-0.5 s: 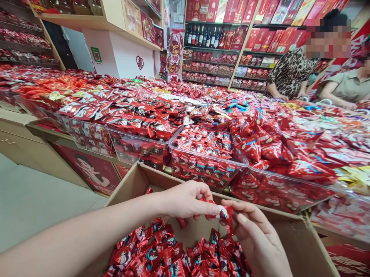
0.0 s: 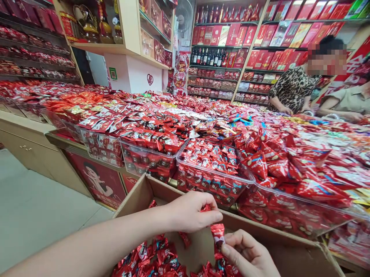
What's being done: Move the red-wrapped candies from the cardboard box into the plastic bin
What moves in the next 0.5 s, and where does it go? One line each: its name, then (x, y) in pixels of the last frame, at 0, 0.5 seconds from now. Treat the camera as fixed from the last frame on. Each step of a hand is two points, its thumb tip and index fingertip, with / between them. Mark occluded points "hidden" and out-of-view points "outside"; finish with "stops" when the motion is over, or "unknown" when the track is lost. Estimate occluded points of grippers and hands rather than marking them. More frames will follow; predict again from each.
red-wrapped candy: (206, 208) (200, 197)
red-wrapped candy: (218, 234) (222, 215)
left hand: (220, 215)/(216, 217) (210, 205)/(208, 204)
right hand: (225, 246)/(227, 249) (229, 226)/(228, 225)

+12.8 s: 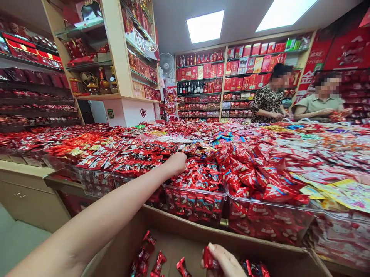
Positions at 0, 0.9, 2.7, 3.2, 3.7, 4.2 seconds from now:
red-wrapped candy: (210, 260) (210, 236) hidden hidden hidden hidden
left hand: (189, 165)/(188, 165) (202, 226)/(208, 223) (204, 164)/(201, 162) (209, 160)/(207, 158) (218, 185)/(226, 182) (208, 252)/(216, 252)
right hand: (208, 240)/(208, 256) (212, 248)/(217, 244) unknown

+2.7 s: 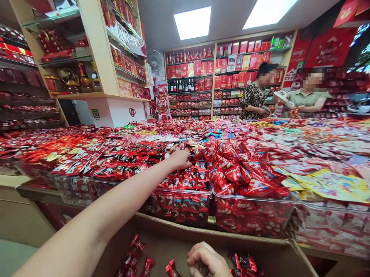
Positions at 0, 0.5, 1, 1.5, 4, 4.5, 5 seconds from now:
left hand: (191, 164)/(189, 163) (196, 161)/(194, 158) (201, 187)/(210, 183) (192, 258)/(201, 257) (184, 174)/(196, 169) (196, 267)/(201, 269) outside/(198, 264)

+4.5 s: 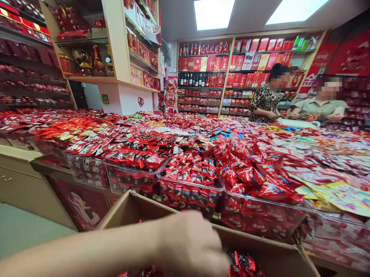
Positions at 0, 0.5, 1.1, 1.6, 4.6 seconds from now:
left hand: (206, 256)/(210, 258) (193, 267)/(204, 253) (197, 248)/(205, 235) (195, 244)/(198, 245) (204, 160)/(200, 155)

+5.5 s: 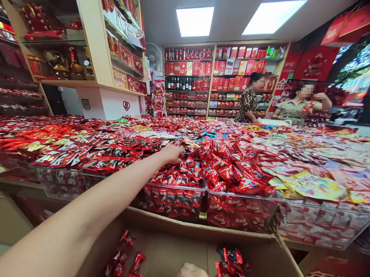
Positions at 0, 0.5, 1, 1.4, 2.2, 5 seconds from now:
left hand: (181, 161)/(183, 159) (187, 165)/(190, 163) (189, 162)/(195, 164) (193, 251)/(206, 208) (192, 233)/(191, 223) (182, 248)/(192, 248)

